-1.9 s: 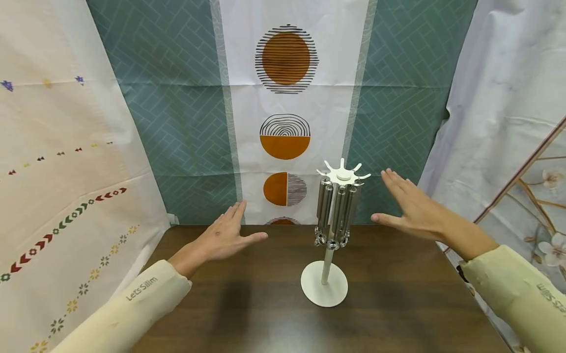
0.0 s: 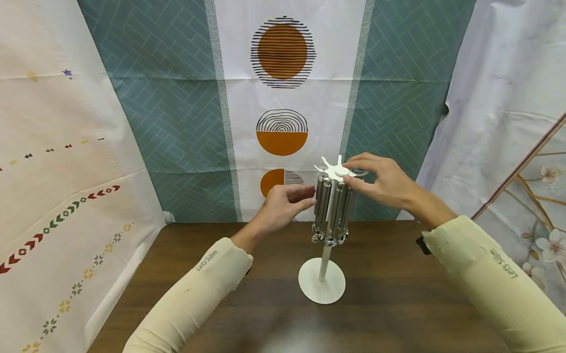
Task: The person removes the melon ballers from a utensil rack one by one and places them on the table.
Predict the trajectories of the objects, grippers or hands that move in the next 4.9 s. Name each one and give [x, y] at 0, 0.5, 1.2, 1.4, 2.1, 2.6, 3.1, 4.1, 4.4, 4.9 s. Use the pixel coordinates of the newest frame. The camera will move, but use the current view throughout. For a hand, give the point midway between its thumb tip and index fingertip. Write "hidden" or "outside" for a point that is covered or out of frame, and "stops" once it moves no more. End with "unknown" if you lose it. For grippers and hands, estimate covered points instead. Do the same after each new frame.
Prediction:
large steel scoop: [318, 208] [318, 208] [314, 210] [309, 209] [301, 210] [296, 219] [286, 228] [281, 253] [282, 261] [285, 272]
left hand: [314, 195] [318, 194] [317, 194] [313, 193] [303, 194] [295, 203] [285, 214] [280, 234] [282, 241] [284, 250]

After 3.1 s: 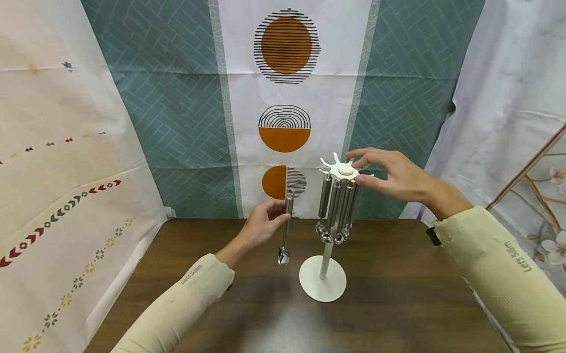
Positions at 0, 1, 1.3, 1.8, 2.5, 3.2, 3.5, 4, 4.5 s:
large steel scoop: [287, 227] [282, 251] [283, 259] [286, 270] [287, 277] [284, 282] stops
left hand: [287, 212] [282, 231] [283, 239] [285, 248] [285, 255] [283, 261] [283, 264] [280, 261] [290, 240]

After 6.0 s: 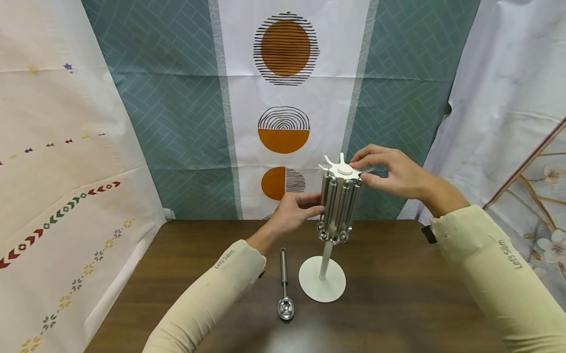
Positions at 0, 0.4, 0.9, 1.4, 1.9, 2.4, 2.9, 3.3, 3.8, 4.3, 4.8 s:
small steel melon baller: [323, 204] [320, 201] [309, 197] [297, 208] [284, 220] [275, 233] [271, 245] [268, 253] [264, 262] [264, 271] [265, 275]
left hand: [324, 202] [320, 203] [308, 199] [297, 210] [284, 221] [274, 233] [270, 245] [268, 253] [264, 261] [264, 269] [264, 273]

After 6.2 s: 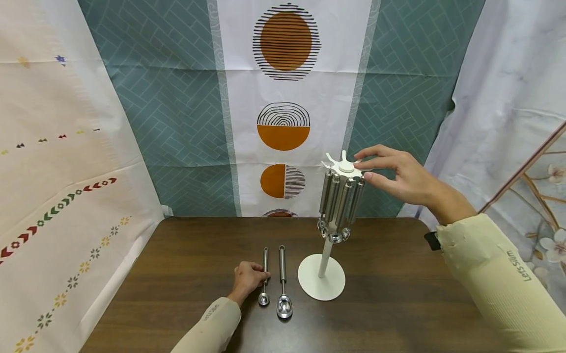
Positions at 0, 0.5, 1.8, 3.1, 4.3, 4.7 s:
medium steel melon baller: hidden hidden [323, 202] [324, 203] [293, 202] [281, 213]
left hand: [265, 275] [265, 262] [299, 220] [323, 203] [290, 204] [279, 216]

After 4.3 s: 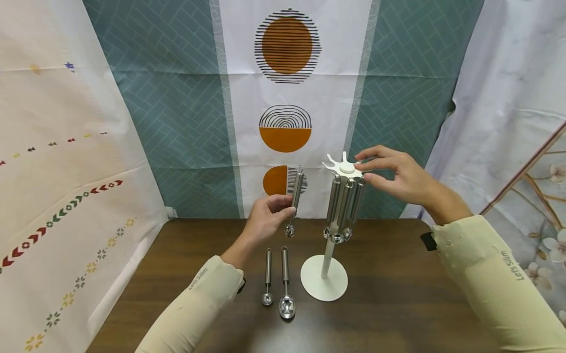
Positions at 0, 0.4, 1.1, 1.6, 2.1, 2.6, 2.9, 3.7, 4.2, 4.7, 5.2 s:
medium steel melon baller: [294, 202] [283, 214] [265, 237] [257, 252] [254, 267] [250, 275] [249, 276] [249, 285] stops
left hand: [292, 205] [281, 217] [265, 238] [256, 253] [252, 269] [249, 275] [248, 277] [254, 259] [282, 234] [307, 211] [323, 204]

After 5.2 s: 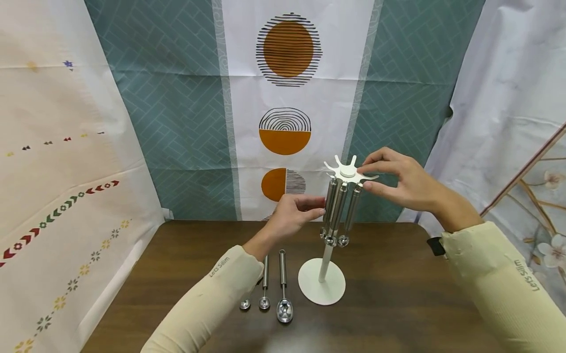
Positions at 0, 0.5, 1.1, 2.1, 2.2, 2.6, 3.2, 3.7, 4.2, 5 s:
steel utensil with narrow curved head: [326, 207] [328, 206] [318, 202] [279, 217] [276, 220] [270, 228] [257, 244] [250, 255] [245, 258] [231, 269]
left hand: [323, 207] [328, 206] [317, 202] [277, 218] [274, 220] [267, 228] [253, 242] [246, 250] [241, 256] [229, 265]
right hand: [358, 181] [358, 176] [357, 172] [358, 172] [359, 173] [365, 172] [367, 173] [353, 174] stops

